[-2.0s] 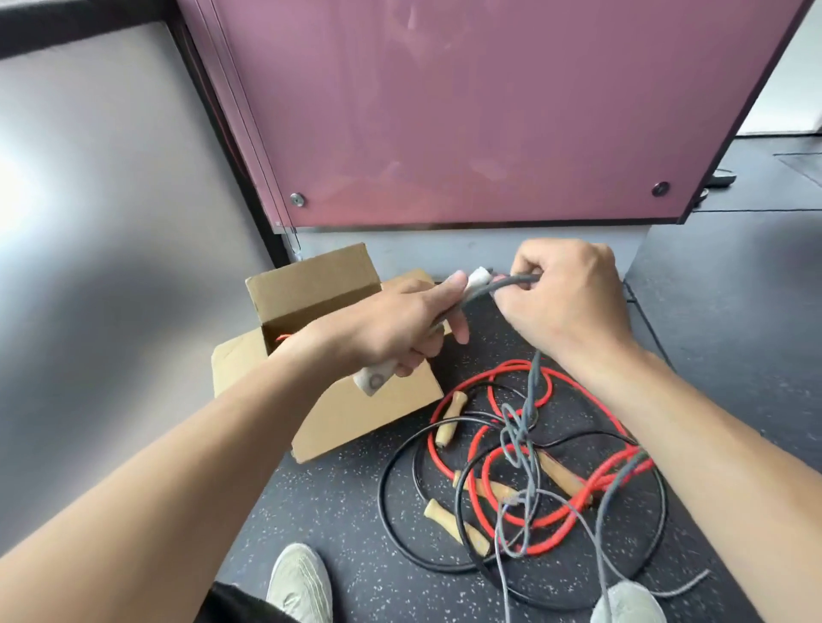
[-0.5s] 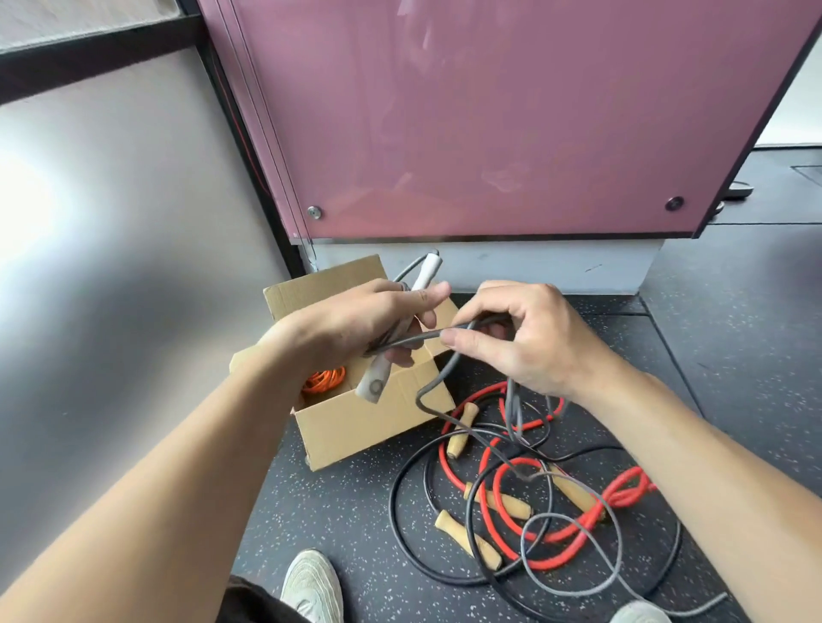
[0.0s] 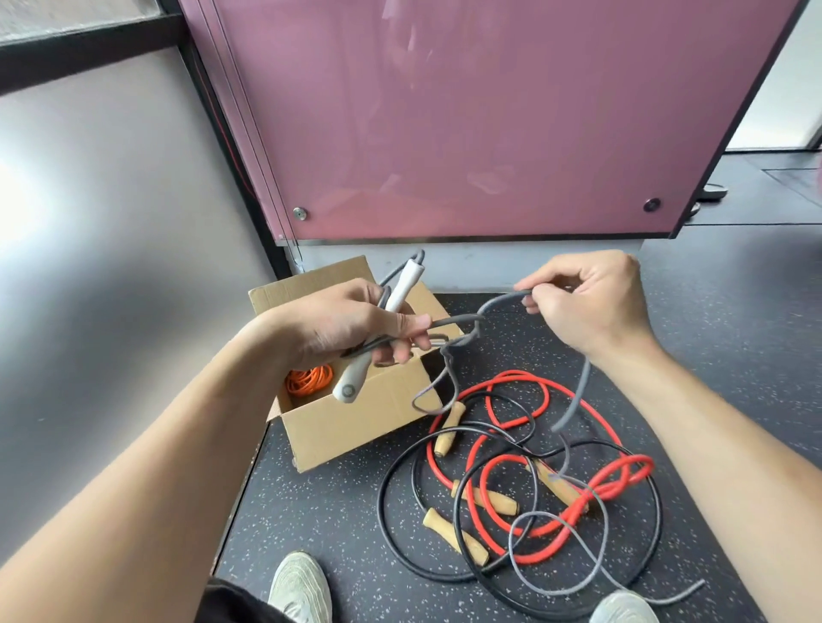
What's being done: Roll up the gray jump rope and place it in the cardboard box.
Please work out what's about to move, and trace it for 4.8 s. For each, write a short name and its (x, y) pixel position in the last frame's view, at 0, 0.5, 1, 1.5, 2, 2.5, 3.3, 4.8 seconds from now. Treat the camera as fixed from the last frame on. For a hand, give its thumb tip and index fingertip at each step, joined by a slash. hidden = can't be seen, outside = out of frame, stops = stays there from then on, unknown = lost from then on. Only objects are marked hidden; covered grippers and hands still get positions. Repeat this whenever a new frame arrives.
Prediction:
gray jump rope with white handle: (460, 324) (468, 282) (448, 310) (454, 282) (510, 259) (461, 282) (424, 345) (455, 287)
left hand: (433, 327)/(423, 352) (360, 264)/(354, 274) (343, 248)/(339, 258) (373, 224)/(389, 248) (315, 246)/(312, 241) (205, 270)/(204, 258) (441, 272)/(446, 321) (388, 266)/(353, 297)
right hand: (547, 287)/(516, 285) (633, 308)/(625, 312) (557, 369)/(538, 372) (500, 263)/(483, 279) (631, 238)/(628, 247) (733, 307)/(713, 289) (461, 287)/(460, 290) (521, 298)/(552, 307)

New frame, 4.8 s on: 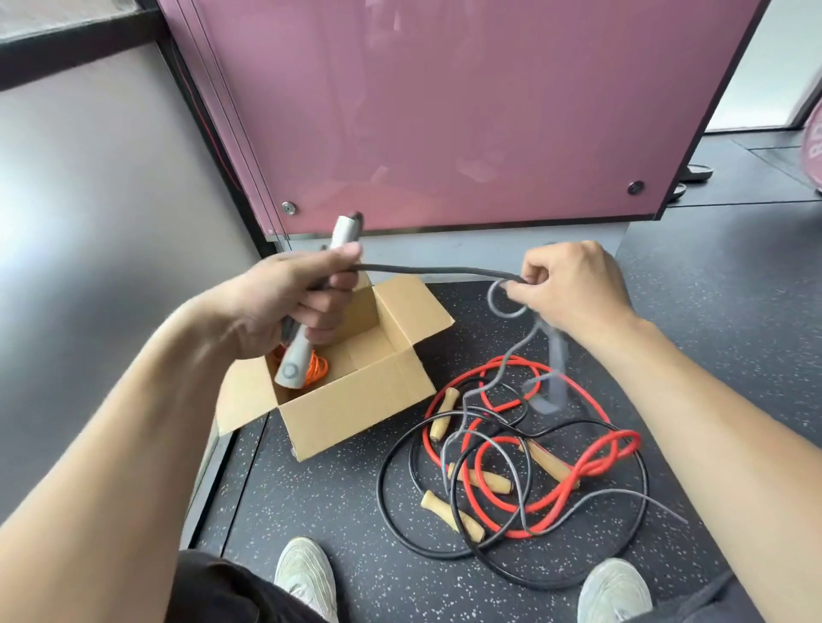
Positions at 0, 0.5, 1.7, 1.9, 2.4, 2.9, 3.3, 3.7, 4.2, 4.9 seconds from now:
gray jump rope with white handle: (437, 272) (443, 295) (353, 296) (419, 323) (370, 238) (288, 276) (379, 294) (442, 302) (425, 302) (367, 255)
left hand: (370, 254)/(337, 285) (452, 303)/(422, 327) (366, 242)/(360, 278) (452, 271)/(426, 341) (281, 143)/(291, 132) (172, 176)/(183, 164) (373, 277)/(378, 310) (453, 279)/(468, 322) (446, 274)/(447, 299) (381, 271)/(361, 299)
right hand: (502, 282)/(532, 288) (499, 279)/(490, 287) (433, 303)/(442, 314) (493, 238)/(508, 258) (412, 248)/(405, 279) (435, 377)/(457, 404) (513, 182)/(529, 229) (612, 162)/(598, 197) (513, 217)/(512, 204) (457, 255)/(459, 281)

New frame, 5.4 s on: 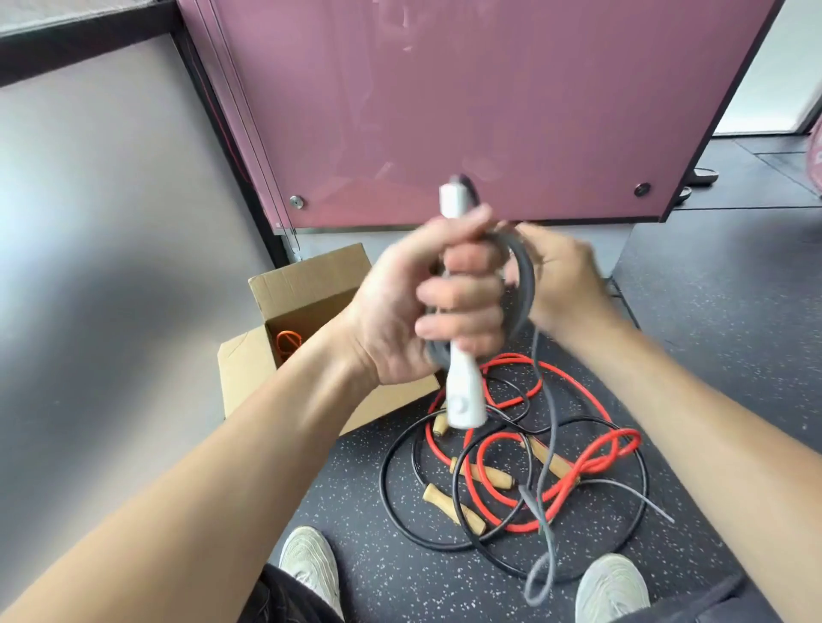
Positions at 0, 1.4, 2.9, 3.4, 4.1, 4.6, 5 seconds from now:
gray jump rope with white handle: (482, 315) (380, 272) (340, 235) (344, 266) (302, 207) (420, 305) (378, 238)
left hand: (496, 219)/(452, 263) (419, 253)/(421, 271) (386, 231)/(382, 251) (384, 236)/(381, 258) (283, 147)/(304, 158) (459, 221)/(426, 314) (371, 162)/(384, 184)
right hand: (498, 232)/(509, 271) (462, 278)/(465, 290) (535, 203)/(549, 251) (494, 230)/(530, 272) (411, 325)/(454, 353) (522, 247)/(524, 263) (401, 355)/(419, 368)

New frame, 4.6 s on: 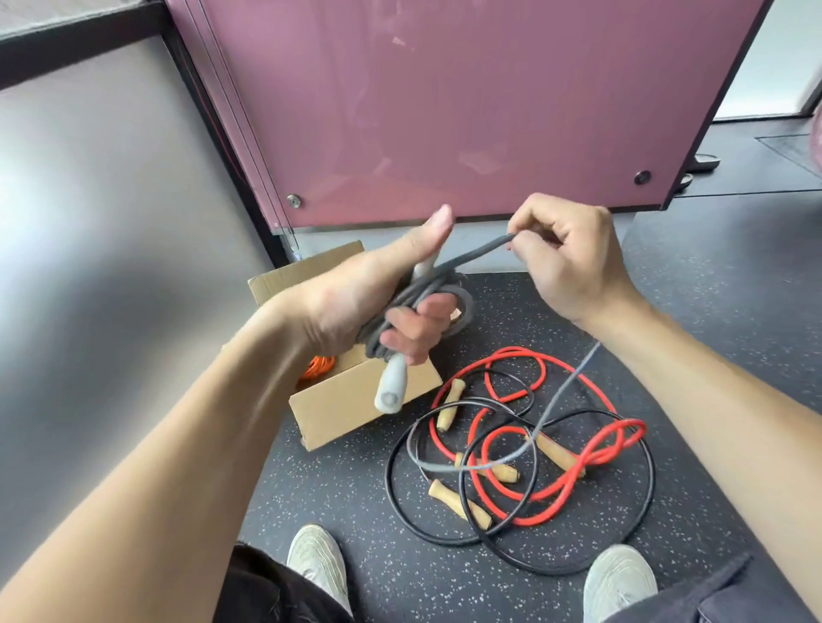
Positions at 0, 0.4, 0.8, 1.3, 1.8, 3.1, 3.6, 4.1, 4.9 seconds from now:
gray jump rope with white handle: (417, 302) (373, 235) (396, 327) (417, 245) (272, 219) (409, 322) (322, 249) (392, 368) (441, 318)
left hand: (454, 214)/(423, 310) (364, 157)/(378, 180) (455, 287)/(426, 339) (374, 158)/(405, 172) (321, 197)/(329, 214) (447, 289)/(406, 317) (351, 177)/(356, 226) (417, 426)/(411, 410) (459, 301)/(473, 257)
right hand: (520, 239)/(522, 256) (400, 353)/(419, 365) (494, 271)/(509, 272) (421, 310)/(449, 309) (389, 354)/(439, 379) (469, 245)/(481, 256) (380, 345)/(398, 352) (422, 388)/(393, 306) (486, 251)/(486, 266)

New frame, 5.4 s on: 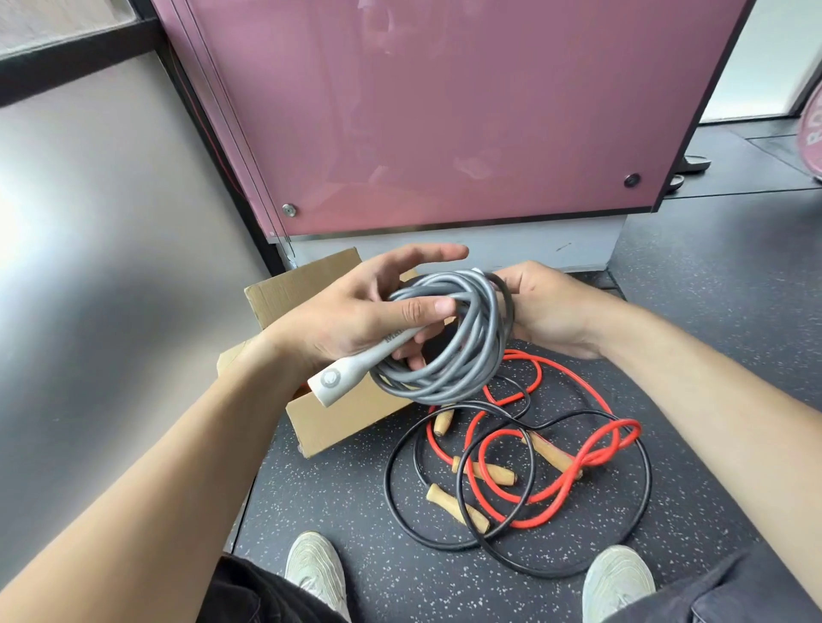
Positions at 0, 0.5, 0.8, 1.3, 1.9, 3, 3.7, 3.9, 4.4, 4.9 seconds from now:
gray jump rope with white handle: (441, 337) (445, 322) (439, 330) (440, 312) (431, 319) (414, 308) (385, 308) (406, 321) (347, 318) (307, 329)
left hand: (450, 312)/(469, 259) (462, 312)/(455, 270) (461, 325)/(450, 277) (447, 368)/(445, 274) (431, 364)/(419, 285) (432, 330)/(396, 293) (410, 333)/(390, 303) (423, 336)/(402, 319) (358, 306)/(343, 316) (313, 321)/(307, 335)
right hand: (457, 299)/(456, 322) (461, 275)/(445, 305) (468, 349)/(442, 294) (463, 334)/(454, 264) (448, 336)/(428, 288) (438, 303)/(446, 266) (467, 263)/(466, 271) (446, 262)/(474, 226) (370, 294)/(435, 226) (329, 339)/(328, 344)

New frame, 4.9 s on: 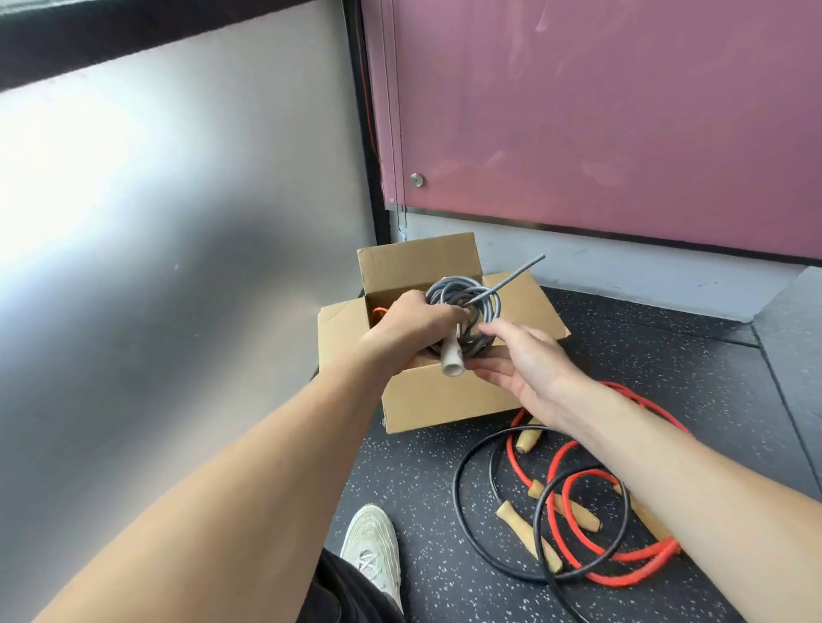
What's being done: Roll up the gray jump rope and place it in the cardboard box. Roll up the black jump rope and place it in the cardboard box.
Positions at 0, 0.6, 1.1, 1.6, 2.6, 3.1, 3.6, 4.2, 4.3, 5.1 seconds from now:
gray jump rope with white handle: (461, 316) (408, 314) (422, 355) (415, 364) stops
black jump rope with wooden handles: (559, 507) (559, 507) (559, 507) (559, 507) (559, 507) (559, 507) (559, 507) (559, 513) (560, 515) (595, 456)
left hand: (463, 308)/(450, 320) (406, 311)/(409, 323) (421, 360)/(417, 371) (403, 357)/(399, 347) (401, 322)/(404, 326) (490, 384)/(483, 372) (578, 534)/(551, 494) (584, 550)/(580, 545) (582, 554)/(578, 548) (699, 399)/(694, 432)
right hand: (475, 331)/(470, 335) (429, 315)/(423, 316) (439, 357)/(434, 362) (423, 359)/(423, 365) (449, 335)/(432, 332) (574, 414)/(558, 411) (600, 498)/(591, 496) (591, 491)/(583, 503) (590, 496)/(581, 505) (779, 355)/(747, 356)

